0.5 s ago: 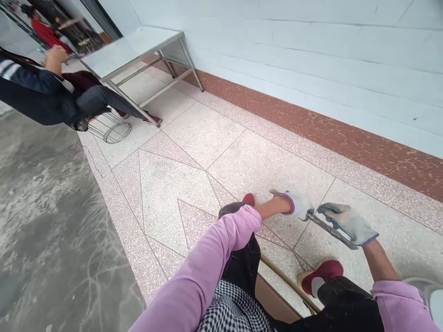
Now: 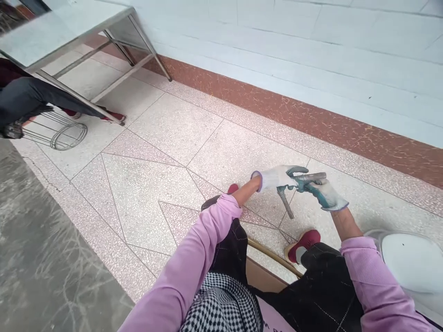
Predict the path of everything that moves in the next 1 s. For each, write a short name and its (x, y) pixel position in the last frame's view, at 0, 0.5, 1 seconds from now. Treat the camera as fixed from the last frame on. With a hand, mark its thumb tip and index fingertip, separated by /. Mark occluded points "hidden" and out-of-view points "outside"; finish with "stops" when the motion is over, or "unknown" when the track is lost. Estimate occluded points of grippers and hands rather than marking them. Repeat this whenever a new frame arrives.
thick gray metal bar: (307, 178) (275, 155) (265, 148)
slim tapered metal tool: (285, 202) (296, 215) (296, 215)
left hand: (302, 175)/(300, 176) (281, 143)/(286, 141) (276, 136)/(272, 137)
right hand: (308, 187)/(305, 186) (306, 191)/(302, 192) (346, 183)/(345, 173)

